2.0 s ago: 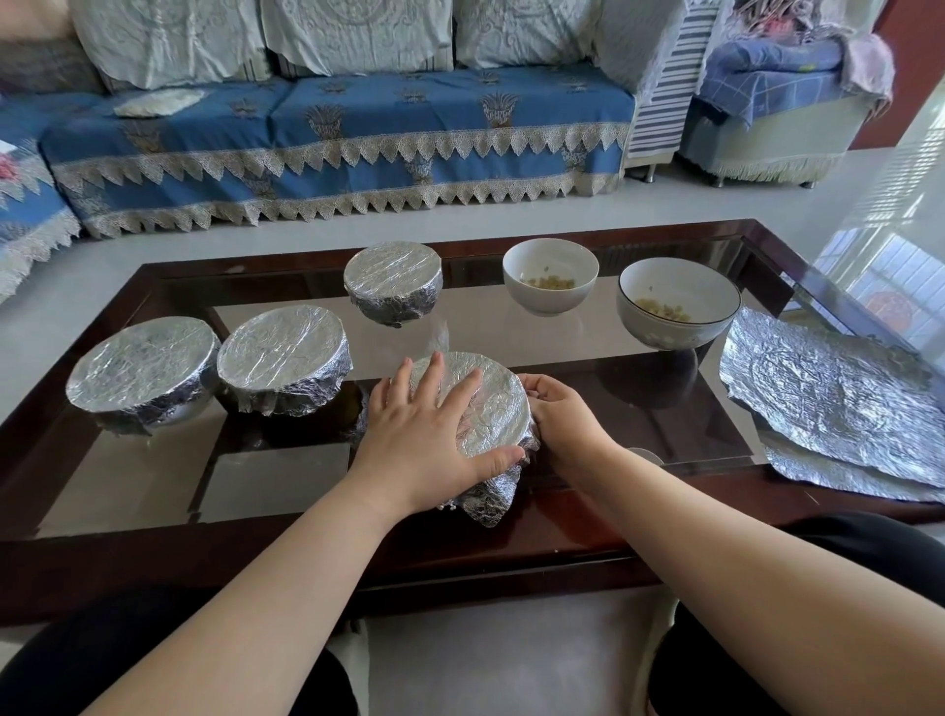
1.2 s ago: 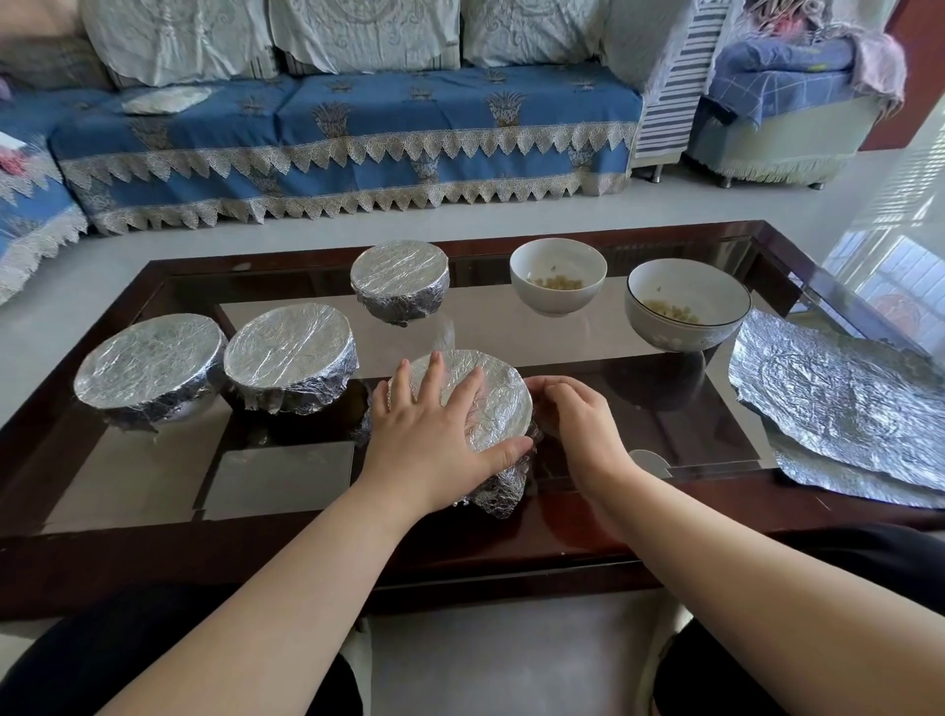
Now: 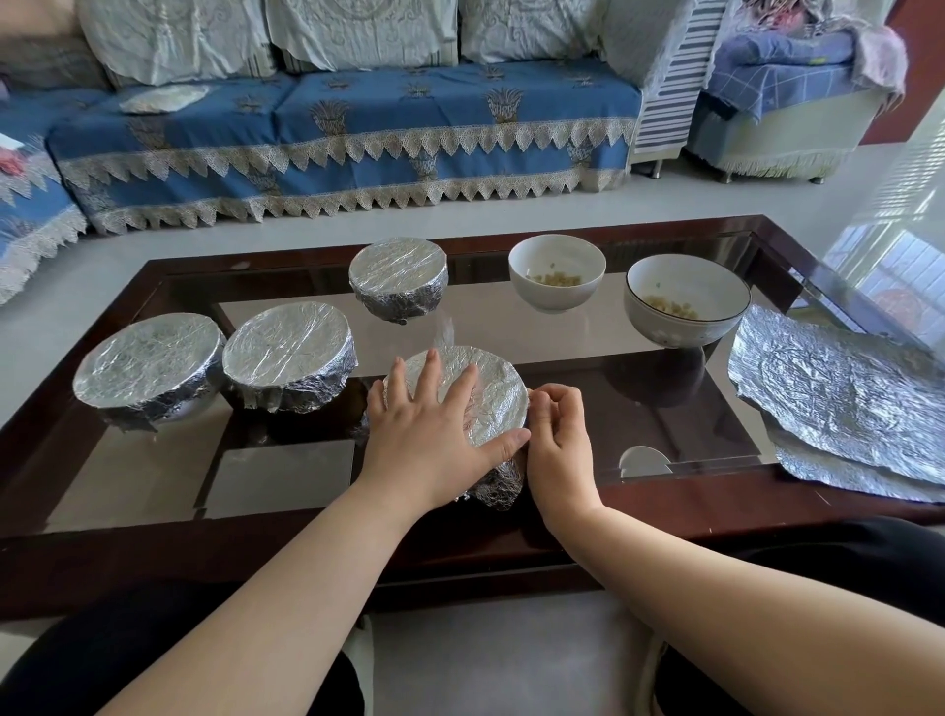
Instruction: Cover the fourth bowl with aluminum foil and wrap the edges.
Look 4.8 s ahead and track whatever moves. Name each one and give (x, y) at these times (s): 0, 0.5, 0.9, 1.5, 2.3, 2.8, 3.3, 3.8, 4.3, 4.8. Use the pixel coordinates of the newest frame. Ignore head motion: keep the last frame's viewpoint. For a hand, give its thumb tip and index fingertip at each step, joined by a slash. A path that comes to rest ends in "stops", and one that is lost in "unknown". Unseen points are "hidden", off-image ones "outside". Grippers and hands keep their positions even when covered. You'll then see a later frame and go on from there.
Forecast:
left hand: (521, 430)/(472, 358) (520, 430)/(472, 359) (517, 428)/(466, 359) (481, 402)/(433, 340) (501, 464)/(458, 353) (504, 463)/(455, 360) (505, 462)/(456, 360) (507, 458)/(458, 359) (507, 449)/(452, 358) (518, 434)/(445, 360)
right hand: (537, 393)/(532, 399) (534, 391)/(527, 403) (520, 399)/(530, 387) (512, 384)/(515, 386) (508, 369)/(516, 391) (513, 399)/(484, 390) (523, 390)/(505, 402) (509, 390)/(502, 404) (540, 403)/(505, 389) (508, 392)/(503, 377)

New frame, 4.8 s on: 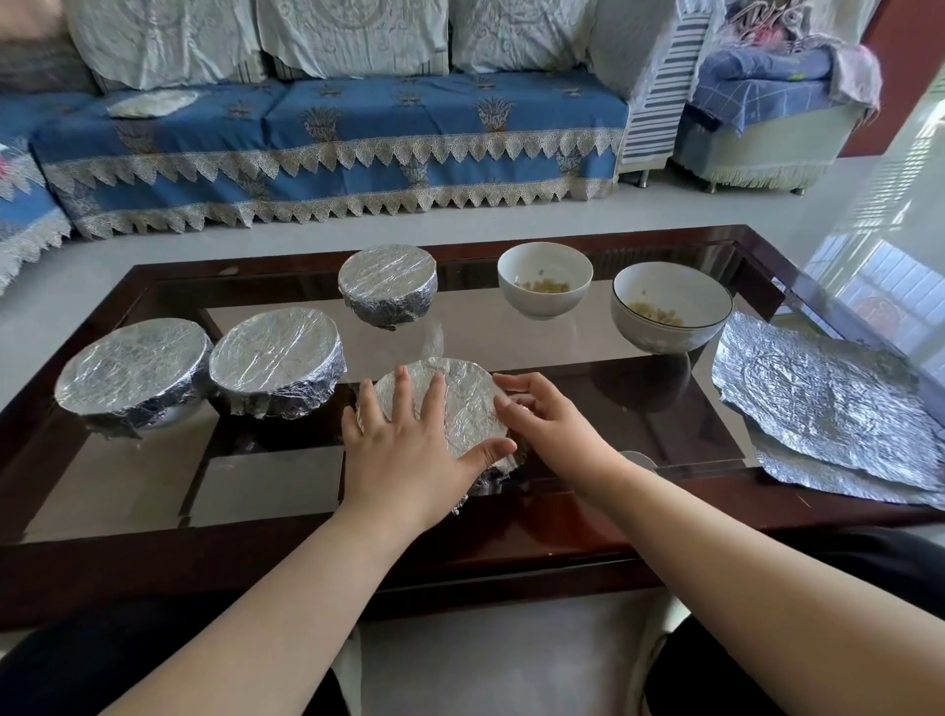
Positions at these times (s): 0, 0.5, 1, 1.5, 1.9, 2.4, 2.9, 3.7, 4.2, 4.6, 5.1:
foil-covered bowl: (442, 424) (443, 424) (442, 422) (441, 423) (441, 423) (445, 434) (445, 443) (446, 443) (448, 438) (452, 427) (454, 426)
left hand: (506, 439)/(434, 366) (506, 438)/(434, 369) (503, 438)/(434, 367) (504, 435)/(433, 362) (504, 429)/(428, 363) (473, 410)/(420, 347) (464, 473)/(398, 363) (470, 511)/(401, 372) (482, 508)/(403, 371) (503, 474)/(398, 374) (492, 470)/(390, 374)
right hand: (496, 398)/(492, 383) (500, 410)/(484, 403) (504, 398)/(498, 415) (490, 416)/(495, 408) (537, 413)/(507, 395) (520, 411)/(495, 386) (494, 420)/(503, 417) (514, 400)/(518, 434) (501, 417)/(509, 406) (531, 383)/(516, 390) (521, 409)/(512, 401)

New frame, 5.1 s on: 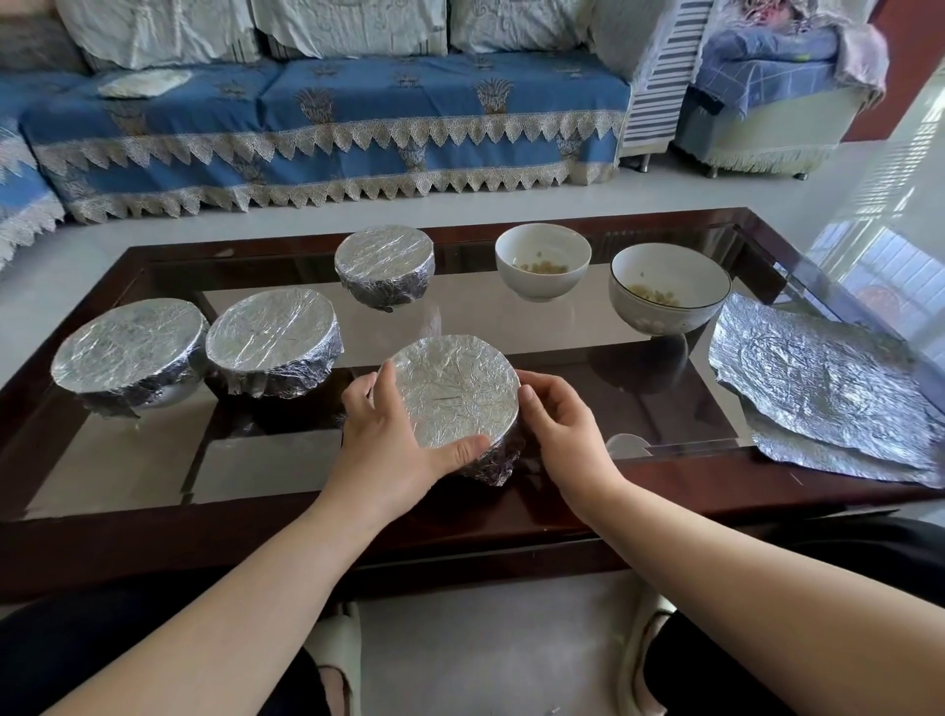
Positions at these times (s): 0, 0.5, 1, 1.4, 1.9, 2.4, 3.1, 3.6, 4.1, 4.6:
left hand: (488, 446)/(387, 353) (490, 447)/(390, 348) (490, 441)/(387, 350) (470, 424)/(377, 350) (501, 476)/(479, 349) (501, 466)/(482, 359) (503, 431)/(471, 350) (504, 436)/(455, 338) (494, 411)/(441, 327) (483, 441)/(419, 327)
right hand: (518, 388)/(508, 381) (519, 374)/(519, 398) (521, 415)/(517, 380) (529, 346)/(510, 365) (522, 366)/(523, 352) (525, 390)/(516, 380) (515, 344)/(514, 377) (503, 366)/(506, 361) (553, 366)/(539, 349) (521, 386)/(511, 370)

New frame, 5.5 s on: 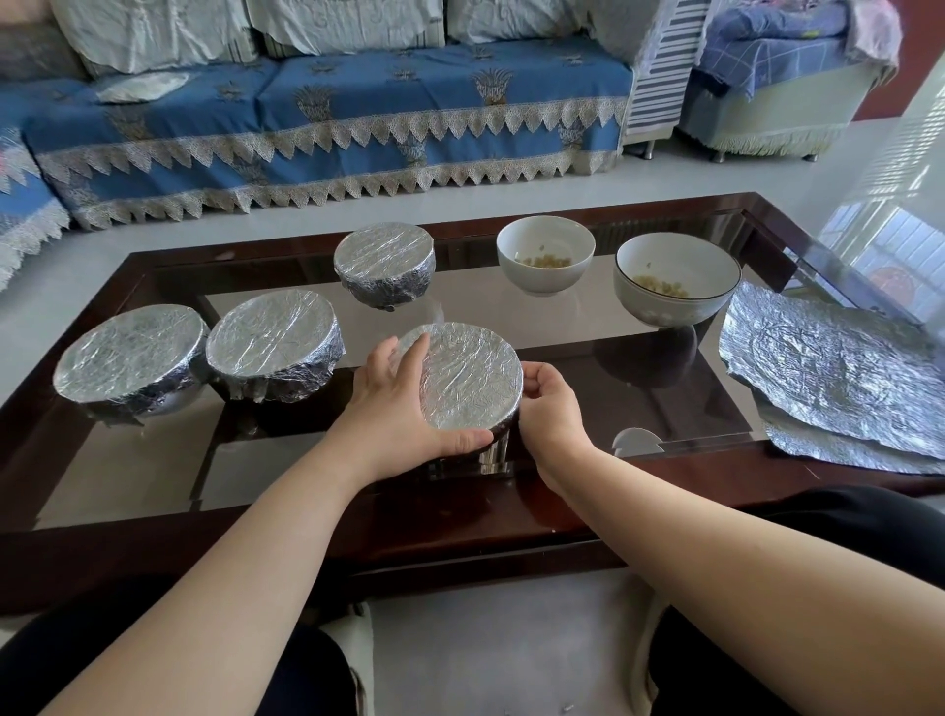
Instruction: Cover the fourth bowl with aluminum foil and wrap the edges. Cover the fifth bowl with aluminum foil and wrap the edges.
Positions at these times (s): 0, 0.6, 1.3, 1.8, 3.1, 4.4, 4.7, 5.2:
foil-covered bowl: (455, 387) (457, 386) (458, 377) (441, 345) (489, 289) (512, 251) stops
small white bowl with food: (545, 254) (545, 254) (545, 254) (545, 254) (606, 229) (495, 378) (488, 390) (489, 392)
left hand: (490, 437)/(422, 330) (493, 435)/(417, 324) (505, 417)/(417, 314) (410, 308)/(355, 302) (479, 306)/(475, 320) (424, 320)/(461, 348) (440, 368)/(463, 369) (432, 359)/(446, 356)
right hand: (510, 396)/(505, 372) (532, 364)/(499, 396) (505, 367)/(492, 400) (485, 336)/(480, 357) (634, 255)/(608, 270) (543, 390)/(530, 396) (580, 355)/(596, 368) (750, 380)/(748, 369)

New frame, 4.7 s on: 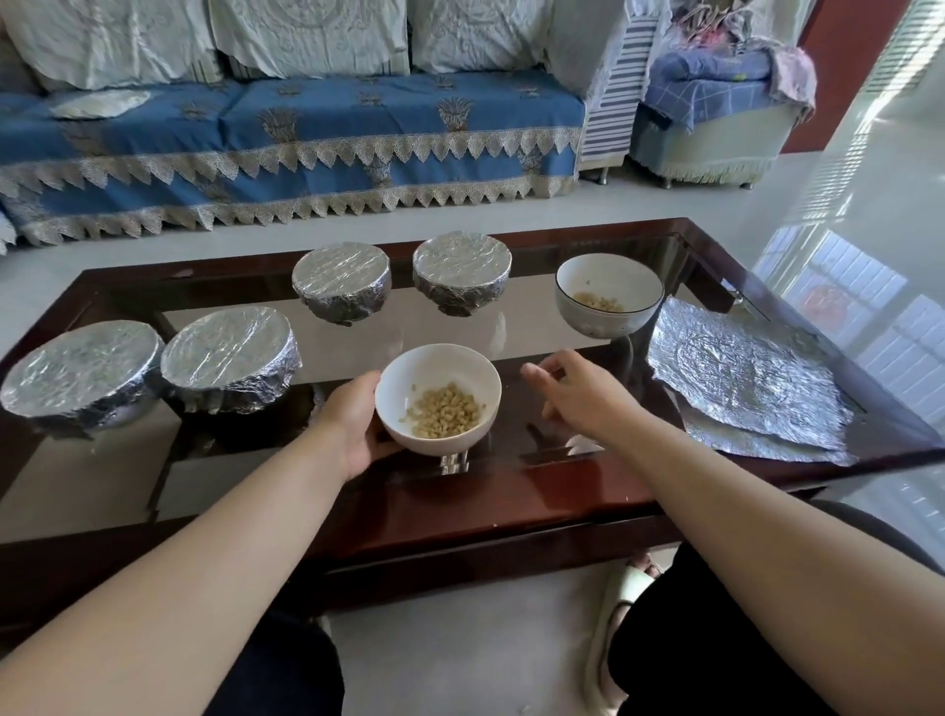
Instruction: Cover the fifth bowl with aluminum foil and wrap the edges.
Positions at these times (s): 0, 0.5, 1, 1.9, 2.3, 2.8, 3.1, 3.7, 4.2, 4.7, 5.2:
small white bowl with food: (439, 399) (439, 400) (439, 399) hidden hidden hidden hidden hidden hidden (425, 427) (430, 427)
aluminum foil sheet: (746, 372) (751, 371) (595, 284) (453, 379) (453, 387) (441, 392) (438, 393) (433, 414) (430, 428) (421, 418) (424, 418)
left hand: (394, 378)/(416, 379) (385, 370)/(400, 367) (354, 346)/(385, 350) (394, 319)/(375, 280) (486, 407)/(458, 336) (484, 419)/(455, 342) (481, 428)/(443, 343) (468, 453)/(436, 353) (458, 466)/(433, 364) (433, 486)/(393, 362) (422, 492)/(361, 382)
right hand: (520, 363)/(536, 376) (674, 384)/(674, 375) (551, 344)/(548, 321) (502, 343)/(537, 344) (504, 395)/(522, 374) (462, 391)/(447, 344) (458, 391)/(443, 340) (423, 411)/(437, 349) (444, 497)/(422, 361) (440, 490)/(431, 362) (437, 479)/(465, 344)

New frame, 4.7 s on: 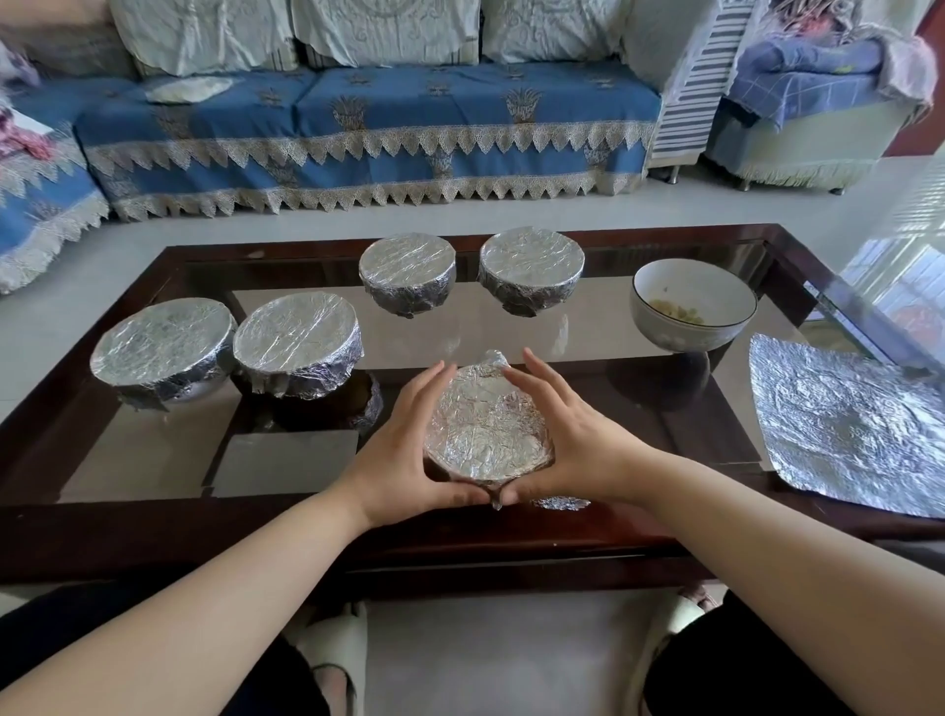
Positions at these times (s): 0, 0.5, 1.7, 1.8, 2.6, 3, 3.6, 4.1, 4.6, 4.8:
left hand: (494, 496)/(460, 361) (481, 501)/(423, 378) (533, 470)/(507, 355) (531, 470)/(501, 355) (526, 467)/(502, 362) (526, 461)/(503, 363) stops
right hand: (501, 500)/(499, 364) (501, 490)/(537, 349) (512, 471)/(529, 360) (513, 472)/(523, 362) (511, 381)/(511, 382) (516, 373)/(516, 394) (517, 378)/(511, 392) (516, 382)/(512, 379) (524, 380)/(521, 400) (525, 385)/(516, 401)

